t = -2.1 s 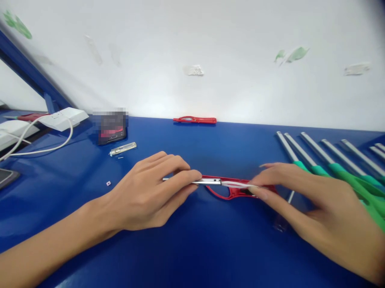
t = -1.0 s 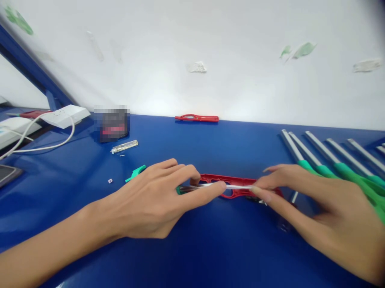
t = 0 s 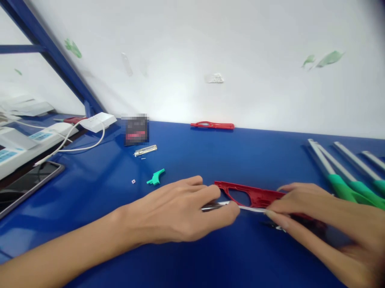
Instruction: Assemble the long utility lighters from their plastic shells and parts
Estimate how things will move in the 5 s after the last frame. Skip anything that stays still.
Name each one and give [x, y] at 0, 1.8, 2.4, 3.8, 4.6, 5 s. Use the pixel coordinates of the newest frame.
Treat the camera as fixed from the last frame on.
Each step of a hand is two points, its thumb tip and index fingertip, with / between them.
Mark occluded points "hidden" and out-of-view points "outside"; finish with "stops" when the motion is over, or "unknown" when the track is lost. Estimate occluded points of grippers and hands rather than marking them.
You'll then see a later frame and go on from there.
metal lighter tube with green collar and wires: [215, 206] [210, 199] [205, 194] [194, 194] [185, 194] [189, 197]
green plastic trigger: [156, 177] [157, 177] [244, 186] [248, 223] [254, 232] [255, 243]
left hand: [220, 204]/[225, 211] [160, 181]/[161, 174] [241, 201]/[246, 184] [234, 223]/[236, 231] [235, 217]/[239, 234] [242, 226]/[241, 246]
right hand: [256, 228]/[253, 208] [270, 226]/[262, 215] [270, 215]/[257, 219] [279, 271]/[267, 235] [279, 280]/[268, 249] [284, 278]/[279, 281]

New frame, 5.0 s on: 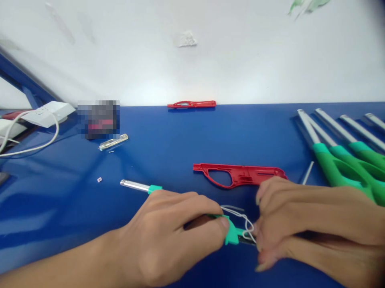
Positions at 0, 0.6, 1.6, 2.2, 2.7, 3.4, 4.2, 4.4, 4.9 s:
metal lighter tube with green collar and wires: [160, 190] [170, 194] [156, 192] [140, 192] [145, 197] [199, 208] [194, 201] [193, 202] [209, 173]
green plastic trigger: [232, 233] [235, 236] [236, 226] [232, 225] [241, 236] [233, 216] [237, 222] [238, 215] [240, 190]
left hand: [219, 214]/[221, 232] [212, 222]/[212, 243] [202, 213]/[229, 228] [223, 217]/[225, 214] [220, 216]/[223, 235] [199, 203]/[200, 208] [203, 195]/[202, 207] [205, 194]/[202, 207] [198, 170]/[210, 175]
right hand: [264, 267]/[259, 265] [285, 264]/[246, 271] [255, 251]/[251, 230] [253, 229]/[234, 194] [254, 242]/[225, 209] [246, 226]/[230, 210] [262, 228]/[227, 219] unknown

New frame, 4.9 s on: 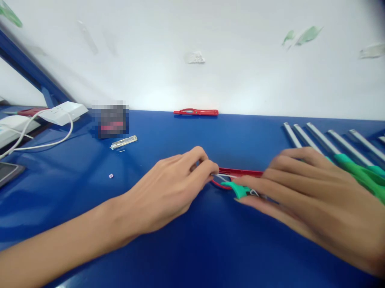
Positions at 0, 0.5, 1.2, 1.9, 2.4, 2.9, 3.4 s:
metal lighter tube with green collar and wires: [212, 174] [204, 160] [202, 165] [199, 166] [198, 168] [199, 170] [204, 172]
green plastic trigger: [238, 189] [233, 175] [235, 179] [232, 180] [232, 181] [234, 177] [236, 179]
red lighter shell half: [242, 174] [242, 174] [242, 174] [242, 174] [239, 186] [242, 185] [243, 187]
left hand: [202, 170]/[212, 176] [207, 155]/[211, 161] [212, 163]/[213, 167] [199, 162]/[209, 167] [200, 165]/[213, 172] [203, 168]/[216, 172] [204, 169]/[217, 171]
right hand: [248, 196]/[235, 185] [245, 177]/[234, 174] [240, 195]/[231, 179] [238, 190]/[228, 180] [243, 190]/[231, 178] [242, 184]/[235, 176] [242, 186]/[232, 177]

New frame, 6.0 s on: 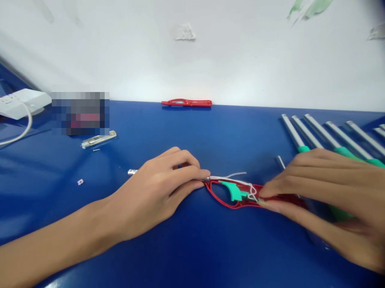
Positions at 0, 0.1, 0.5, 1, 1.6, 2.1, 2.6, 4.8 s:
metal lighter tube with green collar and wires: [202, 178] [202, 178] [201, 178] [196, 177] [199, 178] [195, 177] [196, 179] [186, 176]
left hand: [201, 176]/[210, 178] [201, 176]/[210, 179] [200, 177]/[213, 176] [191, 177]/[209, 171] [190, 174]/[203, 185] [188, 177]/[202, 187] [189, 178]/[197, 188] [212, 221]/[239, 199]

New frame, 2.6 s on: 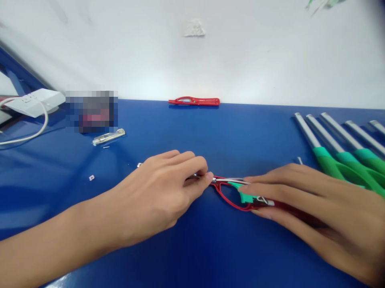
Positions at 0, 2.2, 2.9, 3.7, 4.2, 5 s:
metal lighter tube with green collar and wires: [203, 177] [193, 173] [178, 169] stops
left hand: [197, 176]/[204, 186] [220, 220]/[248, 199] [219, 223]/[250, 205] [216, 222]/[250, 205] [219, 221]/[248, 207] [219, 218]/[250, 206]
right hand: [259, 227]/[236, 199] [291, 234]/[274, 222] [281, 228]/[254, 198] [293, 199]/[257, 199] [287, 208]/[253, 200] [290, 244]/[269, 218]

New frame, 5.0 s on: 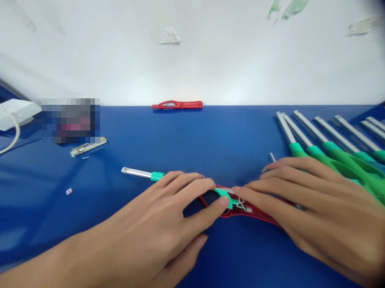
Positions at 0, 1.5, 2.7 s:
right hand: [271, 240]/[251, 216] [259, 239]/[241, 214] [258, 199]/[240, 198]

